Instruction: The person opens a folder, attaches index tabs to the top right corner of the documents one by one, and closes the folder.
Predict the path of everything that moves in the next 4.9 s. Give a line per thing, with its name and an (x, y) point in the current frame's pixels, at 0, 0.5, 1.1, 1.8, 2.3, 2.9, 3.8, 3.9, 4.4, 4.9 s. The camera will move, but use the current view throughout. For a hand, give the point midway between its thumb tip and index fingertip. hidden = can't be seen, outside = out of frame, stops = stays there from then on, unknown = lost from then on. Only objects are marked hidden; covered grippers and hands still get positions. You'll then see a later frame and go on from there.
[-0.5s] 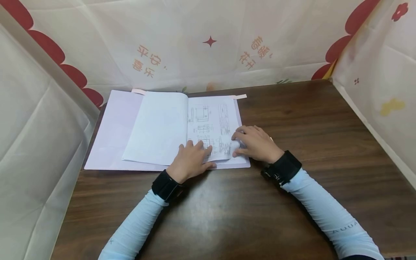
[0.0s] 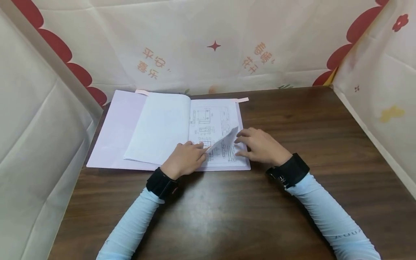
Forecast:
white page with technical drawing: (214, 129) (187, 122) (164, 129) stops
pink index tab: (259, 146) (259, 146) (259, 146) (259, 146) (259, 146) (262, 145) (263, 145) (266, 144) (280, 126) (241, 98)
left hand: (214, 152) (179, 158) (168, 168) (221, 158) (233, 160) (261, 156) (261, 155) (261, 156) (260, 156) (243, 162)
right hand: (243, 149) (239, 156) (239, 157) (241, 148) (268, 144) (271, 141) (276, 141) (281, 140) (283, 126) (244, 99)

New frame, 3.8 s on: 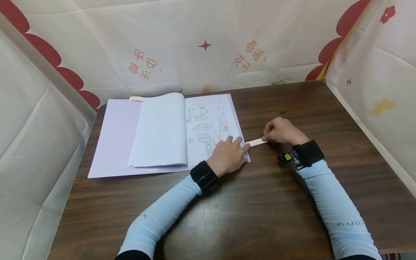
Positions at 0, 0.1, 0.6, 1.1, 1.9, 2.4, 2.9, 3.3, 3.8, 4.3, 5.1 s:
lilac folder: (170, 135) (170, 135) (170, 135) (170, 135) (170, 135) (170, 135) (170, 135) (170, 135) (170, 135) (171, 135) (187, 129)
white page with technical drawing: (160, 131) (160, 131) (160, 131) (160, 131) (160, 131) (160, 131) (160, 131) (160, 131) (160, 131) (160, 131) (172, 118)
pink index tab: (257, 142) (261, 140) (274, 122) (234, 96) (229, 95) (230, 95) stops
left hand: (256, 152) (256, 153) (255, 153) (238, 159) (236, 161) (234, 162) (235, 162) (234, 161) (195, 153) (103, 157) (169, 127)
right hand: (271, 138) (276, 136) (277, 122) (238, 97) (230, 95) (236, 92) (239, 91) (234, 128) (237, 145) (238, 145) (234, 148)

